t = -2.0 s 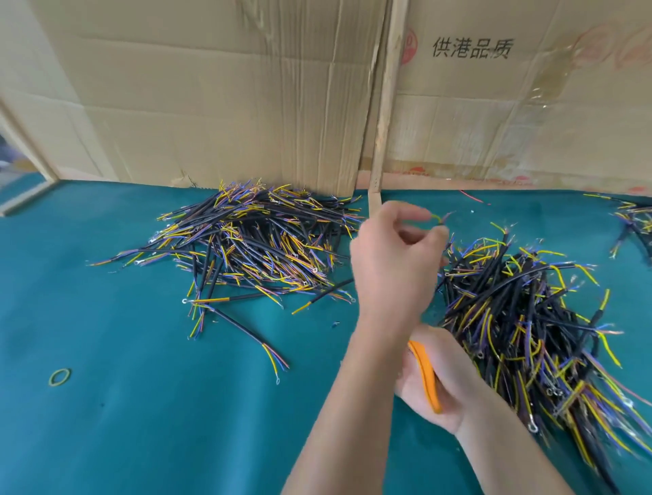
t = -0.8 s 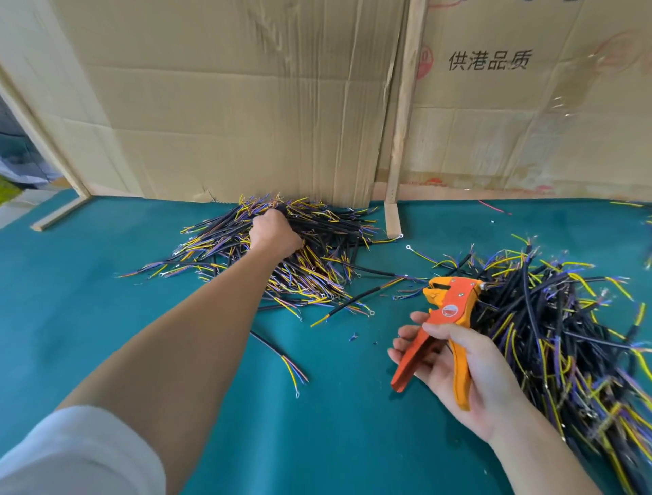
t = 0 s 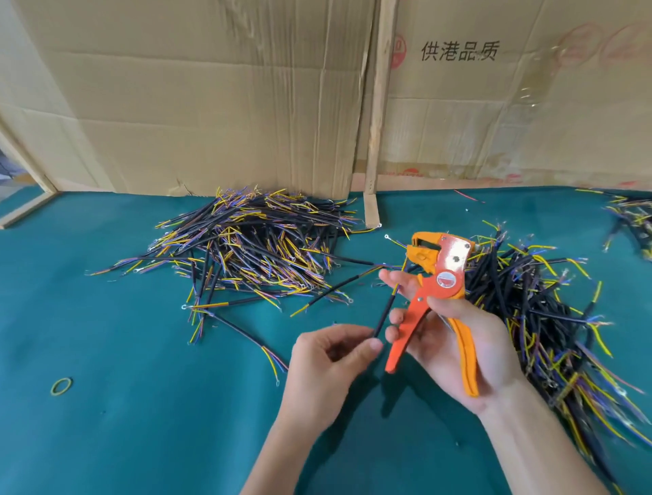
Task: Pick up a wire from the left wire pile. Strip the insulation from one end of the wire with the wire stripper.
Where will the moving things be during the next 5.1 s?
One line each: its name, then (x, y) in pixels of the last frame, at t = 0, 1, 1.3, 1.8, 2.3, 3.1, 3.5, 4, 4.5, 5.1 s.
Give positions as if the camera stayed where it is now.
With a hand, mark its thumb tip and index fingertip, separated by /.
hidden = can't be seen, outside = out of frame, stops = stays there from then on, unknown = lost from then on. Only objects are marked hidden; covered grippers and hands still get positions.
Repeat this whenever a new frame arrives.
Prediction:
orange wire stripper: (439, 292) (427, 298) (410, 304) (394, 309) (429, 295) (431, 298) (431, 297) (425, 301) (420, 302) (409, 308)
black wire with colored leads: (382, 322) (335, 294) (338, 307) (325, 251) (330, 284) (353, 307) (351, 308) stops
left hand: (380, 342)/(379, 341) (265, 245)/(283, 260) (249, 274)/(261, 270) (291, 228)/(319, 224) (338, 257)/(356, 260) (371, 286)/(366, 283) (367, 292)/(366, 282) (370, 298)/(376, 295) (373, 291)/(374, 294) (375, 297)/(367, 297)
right hand: (427, 302)/(386, 283) (411, 308)/(377, 301) (393, 308)/(363, 293) (376, 319)/(346, 302) (413, 302)/(378, 289) (412, 308)/(383, 287) (411, 310)/(386, 286) (406, 310)/(380, 290) (400, 311)/(376, 289) (389, 318)/(367, 300)

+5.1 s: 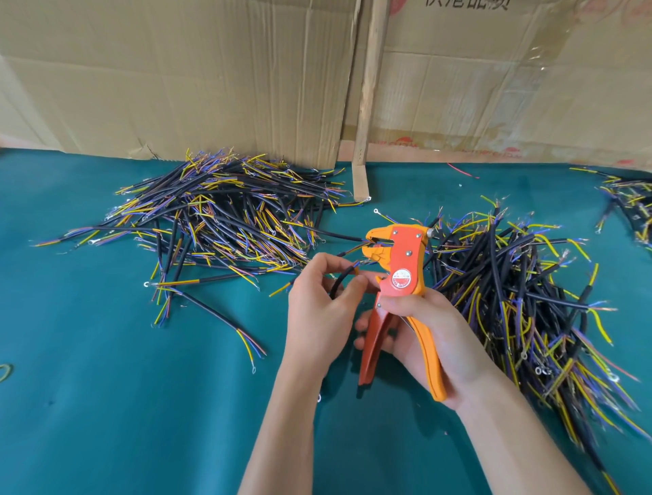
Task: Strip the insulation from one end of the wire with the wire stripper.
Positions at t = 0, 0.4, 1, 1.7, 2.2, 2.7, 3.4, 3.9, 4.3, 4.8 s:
orange wire stripper: (400, 289) (422, 281) (419, 282) (396, 295) (398, 296) (401, 296) (417, 286) (396, 295) (398, 300) (401, 302)
black wire with colored leads: (333, 292) (332, 290) (328, 296) (308, 289) (310, 287) (311, 286) (309, 287) (316, 289) stops
left hand: (362, 276)/(354, 275) (354, 278)/(353, 283) (350, 273)/(367, 270) (333, 266)/(341, 256) (334, 270)/(344, 259) (335, 271)/(346, 260) (332, 269)/(338, 254) (333, 274)/(346, 255) (334, 278)/(350, 261) (337, 278)/(353, 263)
right hand: (378, 300)/(353, 279) (396, 295)/(367, 271) (395, 293)/(366, 264) (369, 304)/(347, 299) (363, 319)/(350, 305) (364, 319)/(352, 308) (384, 306)/(374, 293) (368, 310)/(350, 306) (371, 331)/(357, 315) (366, 322)/(362, 317)

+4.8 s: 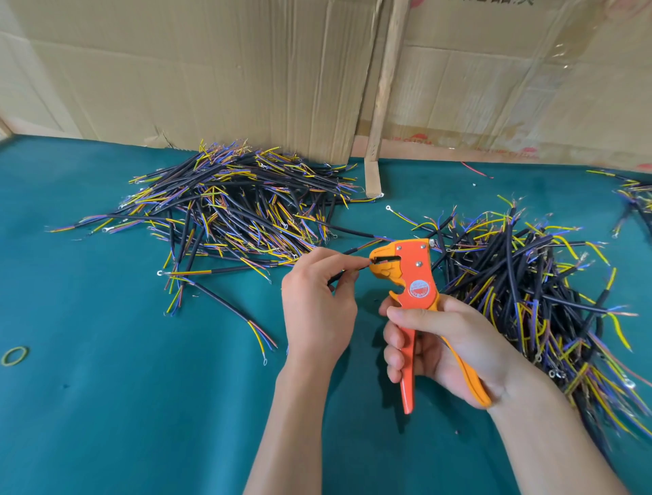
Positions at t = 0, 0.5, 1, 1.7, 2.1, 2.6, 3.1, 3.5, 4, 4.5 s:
orange wire stripper: (418, 299) (423, 293) (448, 278) (430, 280) (423, 285) (417, 286) (416, 287) (424, 285) (414, 288) (414, 288)
black wire with colored leads: (330, 285) (329, 286) (336, 286) (340, 288) (341, 287) (341, 300) (353, 302) (346, 297) stops
left hand: (350, 273)/(368, 259) (350, 274)/(367, 261) (354, 277)/(372, 257) (358, 272)/(372, 258) (363, 270)/(370, 269) (364, 276)/(375, 269) (388, 289)/(389, 269) (370, 280)/(368, 265) (372, 283)/(379, 258) (374, 278)/(374, 268)
right hand: (381, 318)/(376, 313) (384, 302)/(388, 307) (418, 285)/(404, 269) (397, 298)/(387, 267) (393, 301)/(373, 270) (386, 303)/(364, 273) (387, 306)/(368, 286) (395, 301)/(374, 267) (385, 309)/(369, 265) (385, 308)/(368, 261)

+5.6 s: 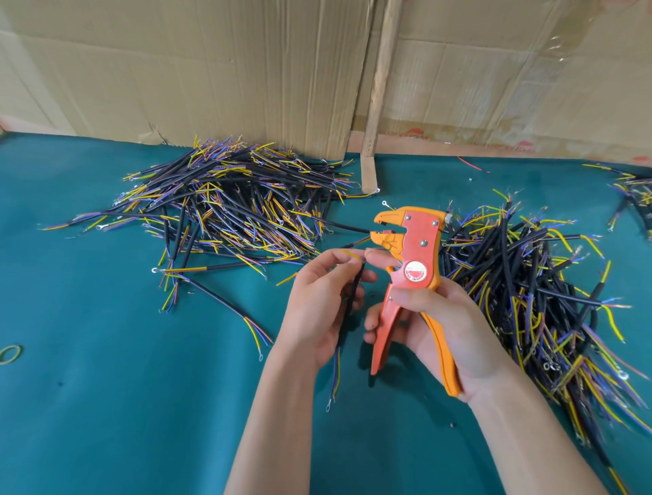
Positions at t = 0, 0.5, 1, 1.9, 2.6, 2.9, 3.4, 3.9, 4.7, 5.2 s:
orange wire stripper: (414, 282) (405, 287) (416, 281) (415, 282) (426, 276) (416, 286) (412, 295) (416, 295) (424, 283) (425, 281)
black wire with colored leads: (347, 310) (341, 313) (346, 312) (349, 320) (345, 314) (334, 304) (338, 301) (338, 302) (334, 284) (343, 288)
left hand: (358, 264)/(367, 266) (356, 251)/(375, 272) (351, 259)/(364, 267) (354, 260)/(365, 264) (357, 253)/(358, 261) (343, 253)/(347, 265) (346, 260)/(351, 269) (348, 260)/(354, 269) (347, 261)/(347, 259) (363, 279)/(371, 285)
right hand: (382, 297)/(362, 257) (376, 303)/(354, 265) (389, 292)/(362, 260) (387, 296)/(360, 260) (403, 282)/(368, 254) (391, 296)/(367, 281) (386, 322)/(363, 301) (384, 316)/(364, 306) (391, 291)/(377, 282) (398, 298)/(372, 271)

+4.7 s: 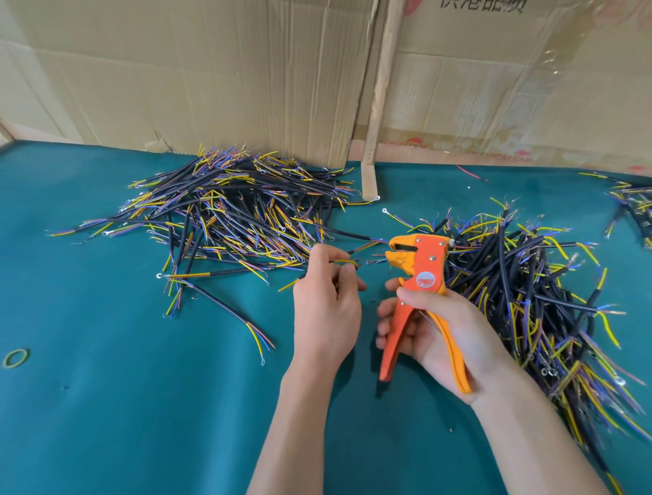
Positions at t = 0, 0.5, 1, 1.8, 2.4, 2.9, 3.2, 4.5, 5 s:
orange wire stripper: (423, 289) (424, 287) (436, 283) (420, 288) (420, 287) (419, 288) (423, 287) (409, 286) (413, 297)
black wire with colored leads: (335, 290) (343, 293) (347, 291) (343, 290) (345, 297) (354, 312) (352, 306) (336, 294) (329, 291)
left hand: (348, 267)/(348, 265) (363, 285)/(371, 291) (366, 277)/(375, 269) (352, 269)/(372, 265) (361, 275)/(381, 267) (379, 283)/(387, 271) (381, 285)/(379, 282) (360, 276)/(368, 265) (354, 274)/(358, 261)
right hand: (391, 297)/(377, 288) (397, 303)/(372, 277) (405, 299)/(380, 272) (393, 305)/(376, 266) (393, 299)/(381, 271) (390, 298)/(376, 277) (394, 296)/(381, 273) (391, 316)/(376, 272) (398, 327)/(378, 292)

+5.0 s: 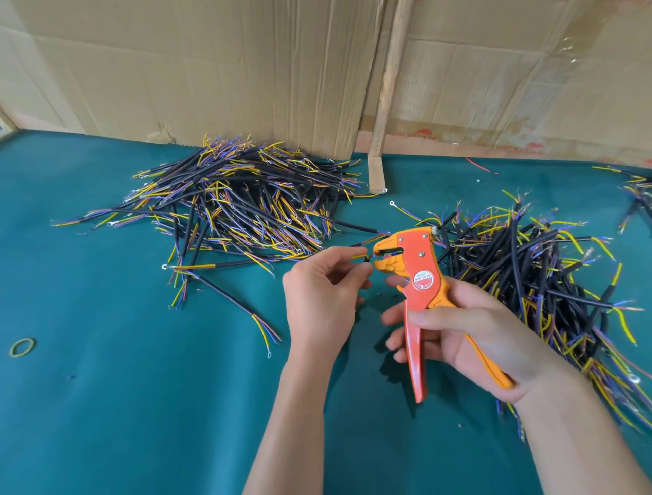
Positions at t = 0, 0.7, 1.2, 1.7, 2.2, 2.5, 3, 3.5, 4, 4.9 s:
orange wire stripper: (423, 291) (424, 291) (425, 284) (426, 286) (419, 292) (420, 292) (418, 293) (424, 295) (422, 294) (445, 277)
left hand: (362, 267)/(366, 254) (364, 270)/(371, 250) (362, 271)/(366, 258) (358, 267)/(364, 263) (362, 267)/(368, 265) (361, 267)/(369, 265) (362, 269)/(369, 267) (360, 269)/(368, 265) (361, 272)/(367, 266) (359, 263)/(356, 262)
right hand: (408, 321)/(386, 285) (400, 321)/(388, 299) (396, 297)/(385, 298) (401, 315)/(386, 302) (391, 324)/(380, 314) (391, 320)/(379, 312) (392, 322)/(379, 316) (398, 320)/(379, 313) (397, 318)/(377, 313) (419, 290)/(393, 282)

